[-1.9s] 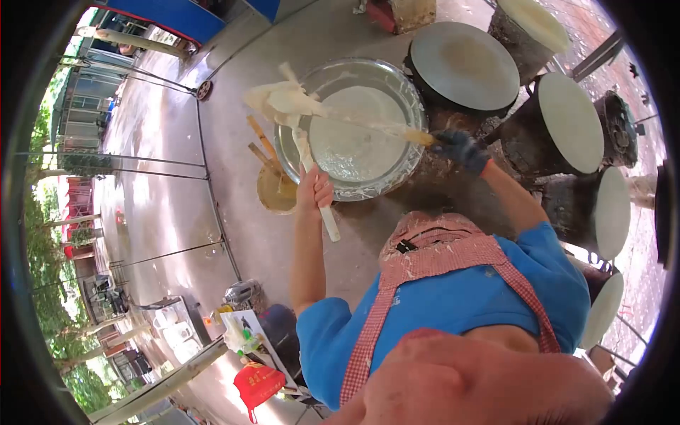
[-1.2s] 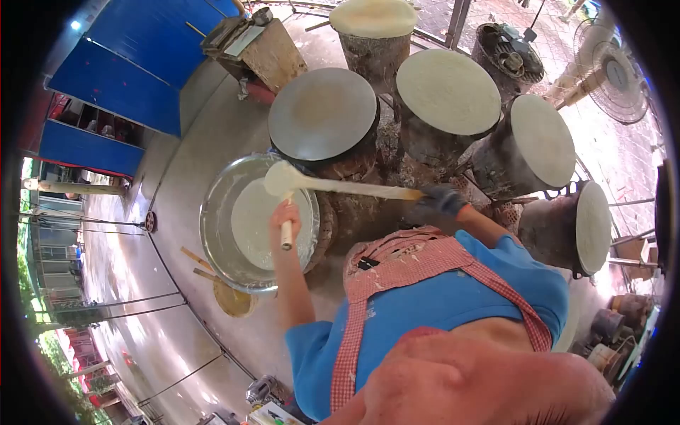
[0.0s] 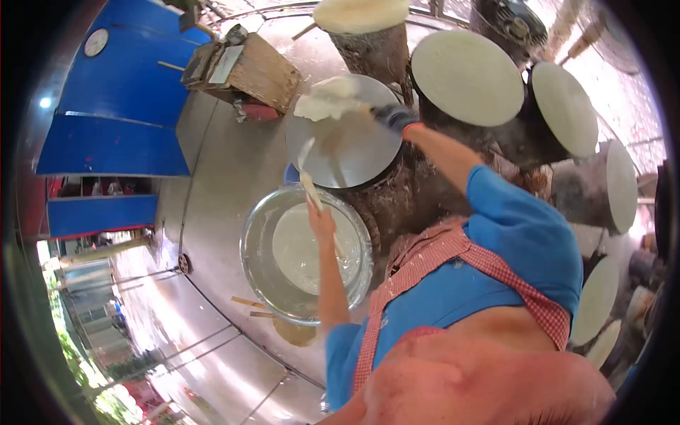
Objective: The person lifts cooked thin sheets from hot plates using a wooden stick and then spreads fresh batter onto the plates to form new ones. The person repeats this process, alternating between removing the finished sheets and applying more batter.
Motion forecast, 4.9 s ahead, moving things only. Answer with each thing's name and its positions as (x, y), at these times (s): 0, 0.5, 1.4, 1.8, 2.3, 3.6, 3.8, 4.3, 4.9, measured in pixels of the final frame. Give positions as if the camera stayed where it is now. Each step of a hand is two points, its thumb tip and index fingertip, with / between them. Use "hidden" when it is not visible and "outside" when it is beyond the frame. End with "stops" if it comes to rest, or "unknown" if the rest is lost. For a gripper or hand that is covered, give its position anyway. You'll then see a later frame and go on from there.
metal ladle with pale handle: (309, 188) (318, 221) (341, 253) (352, 262) (363, 282) (345, 312) (352, 319) (367, 309) (381, 270)
long flat wooden stick: (348, 104) (358, 111) (344, 125) (342, 129) (331, 117) (372, 193) (399, 157) (372, 170) (382, 95)
left hand: (328, 212)/(309, 195) (336, 247)/(316, 233) (369, 264)/(353, 263) (363, 271)/(368, 280) (373, 289)/(373, 282) (357, 330)/(358, 337) (364, 333)/(366, 341) (380, 319)/(381, 329) (392, 283)/(394, 292)
right hand: (373, 113)/(379, 111) (387, 129)/(387, 123) (388, 114)/(387, 115) (382, 104)/(386, 105) (355, 98)/(363, 98) (410, 214)/(406, 201) (432, 192)/(431, 183) (407, 173)/(403, 163) (415, 116)/(414, 112)

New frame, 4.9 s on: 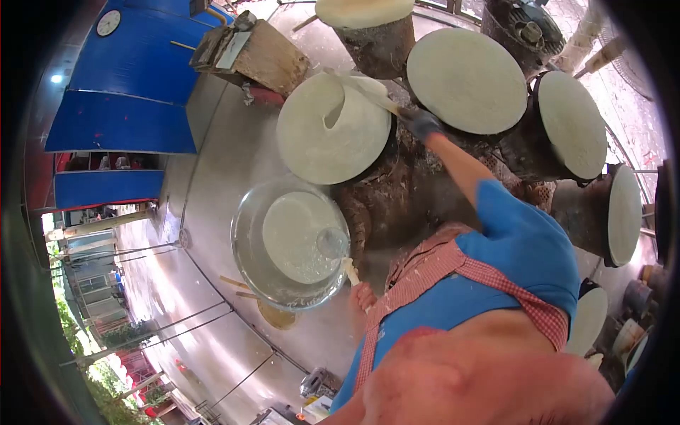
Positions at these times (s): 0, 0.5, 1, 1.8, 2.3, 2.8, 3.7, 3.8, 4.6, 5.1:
metal ladle with pale handle: (348, 269) (331, 273) (321, 268) (326, 185) (416, 237) (544, 289) (577, 237) (581, 239) (590, 217) (595, 246)
long flat wooden stick: (370, 95) (378, 104) (366, 112) (364, 159) (448, 195) (563, 336) (604, 264) (611, 255) (653, 222) hidden
left hand: (359, 283)/(359, 292) (344, 291)/(344, 299) (327, 279)/(326, 268) (339, 197)/(337, 204) (405, 242)/(403, 257) (538, 283)/(543, 296) (571, 237)/(569, 237) (576, 238)/(574, 238) (586, 216)/(585, 211) (592, 242)/(591, 238)
right hand: (401, 118)/(402, 114) (387, 133)/(390, 128) (394, 115)/(394, 106) (408, 194)/(403, 180) (472, 256)/(478, 244) (543, 350)/(542, 351) (582, 303)/(585, 304) (595, 292)/(596, 294) (649, 237)/(649, 240) unknown

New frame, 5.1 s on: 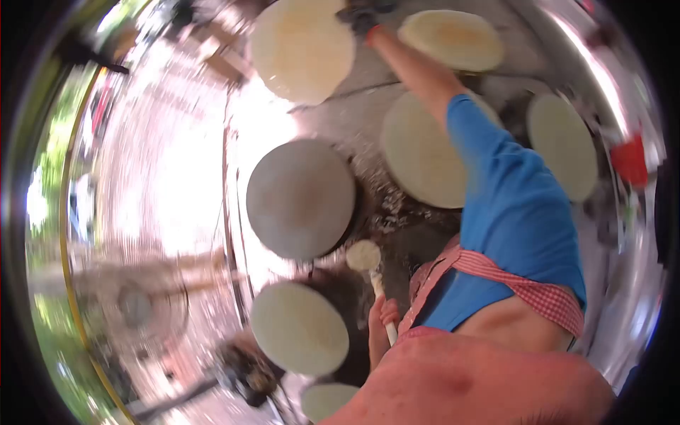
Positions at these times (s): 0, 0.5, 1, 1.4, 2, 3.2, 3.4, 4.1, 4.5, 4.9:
metal ladle with pale handle: (376, 282) (437, 241) (444, 268) (454, 308) (482, 317) (432, 305) (437, 291) (457, 255) (462, 236) (443, 279)
long flat wooden stick: (324, 15) (506, 42) (511, 87) (532, 207) (459, 239) (516, 25) (513, 26) (509, 28) (507, 29) (494, 141)
thin round cooked sheet: (303, 48) (456, 51) (456, 51) (456, 51) (456, 51) (456, 51) (456, 51) (456, 51) hidden hidden
thin round cooked sheet: (427, 149) (427, 149) (427, 149) (427, 149) (427, 149) (475, 60) (509, 48) (458, 9) (444, 42) (444, 42)
left hand: (379, 294)/(381, 307) (438, 253)/(441, 267) (446, 289)/(449, 303) (453, 317)/(454, 331) (481, 328)/(486, 339) (435, 314)/(434, 328) (442, 300)/(442, 315) (457, 263)/(464, 280) (464, 251)/(472, 261) (449, 291)/(451, 283)
right hand: (332, 18)/(337, 18) (490, 52)/(491, 57) (533, 118)/(533, 118) (561, 245)/(565, 233) (509, 221)/(500, 212) (528, 44)/(529, 39) (540, 4)/(543, 4) outside (495, 45)/(491, 49) (480, 53)/(484, 54)

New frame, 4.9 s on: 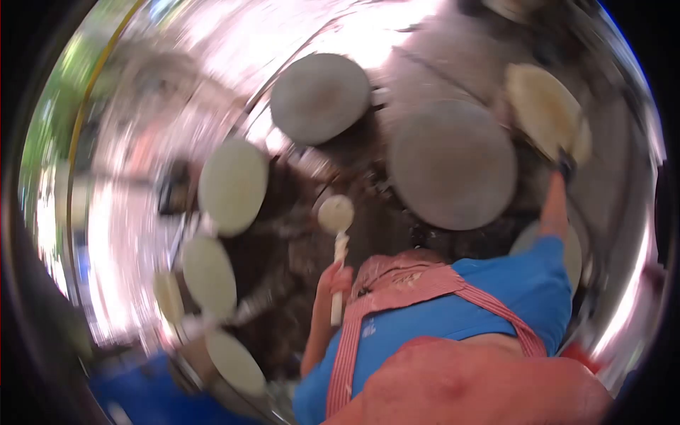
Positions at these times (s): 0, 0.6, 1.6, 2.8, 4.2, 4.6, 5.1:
metal ladle with pale handle: (341, 246) (290, 366) (337, 405) outside (275, 92) (249, 85) (246, 149)
long flat wooden stick: (492, 206) (255, 271) (304, 405) (283, 421) (349, 95) (326, 89) (316, 97)
left hand: (338, 260)/(343, 255) (299, 367)/(301, 369) (336, 402)/(339, 403) outside (280, 110)/(273, 88) (256, 116)/(246, 97) (248, 175)/(244, 156)
right hand: (560, 145)/(564, 151) (288, 251)/(291, 246) (293, 398)/(290, 392) (283, 401)/(283, 397) (359, 130)/(360, 127) (336, 108)/(345, 105) (324, 119)/(332, 114)

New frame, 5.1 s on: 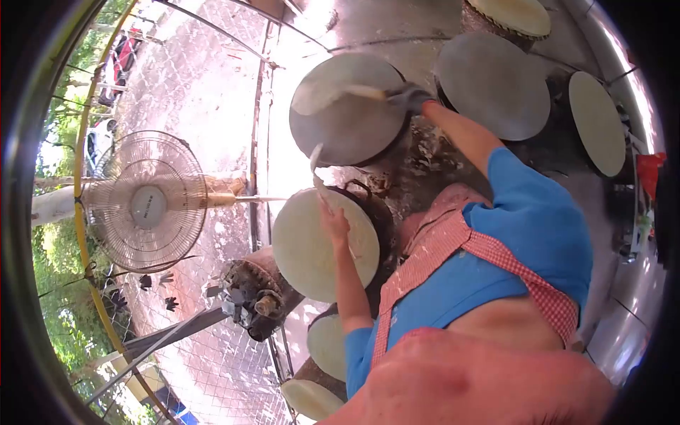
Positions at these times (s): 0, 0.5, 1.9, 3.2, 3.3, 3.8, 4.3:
metal ladle with pale handle: (320, 187) (327, 197) (373, 250) (371, 303) (368, 305) (371, 282) (383, 256)
long flat wooden stick: (359, 91) (349, 89) (368, 115) (397, 160) (403, 170) (418, 110) (357, 60)
left hand: (341, 210)/(321, 196) (351, 207)/(327, 202) (400, 253)/(385, 252) (392, 319)/(383, 310) (388, 320)/(394, 331) (391, 299)/(396, 311) (398, 273)/(399, 285)
right hand: (384, 105)/(383, 98) (387, 84)/(386, 85) (397, 69)/(395, 73) (425, 172)/(420, 163) (423, 178)/(419, 169) (427, 135)/(424, 128) (389, 78)/(390, 74)

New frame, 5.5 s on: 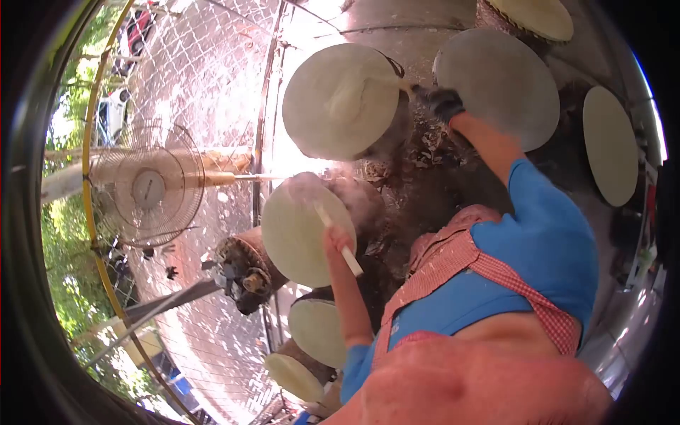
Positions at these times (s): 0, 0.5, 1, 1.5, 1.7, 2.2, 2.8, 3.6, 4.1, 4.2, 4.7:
metal ladle with pale handle: (324, 217) (348, 152) (355, 273) (439, 381) (477, 401) (508, 361) (497, 419) outside outside (464, 401) (549, 173)
long flat wooden stick: (382, 82) (379, 130) (364, 217) (384, 330) (422, 378) (477, 396) (477, 402) (480, 412) (478, 380) (485, 356) (595, 155)
left hand: (328, 224)/(328, 236) (353, 154)/(355, 163) (362, 279)/(363, 274) (447, 379)/(447, 378) (487, 396)/(486, 395) (509, 359)/(512, 358) (497, 418)/(504, 412) outside outside (474, 401)/(483, 404) (547, 185)/(546, 198)
right hand: (416, 93)/(420, 91) (425, 156)/(419, 143) (424, 212)/(410, 198) (409, 302)/(402, 296) (430, 355)/(428, 350) (472, 394)/(466, 391) (476, 394)/(470, 392) (486, 391)/(480, 388) (525, 350)/(522, 339) (532, 325)/(529, 315) (611, 204)/(611, 194)

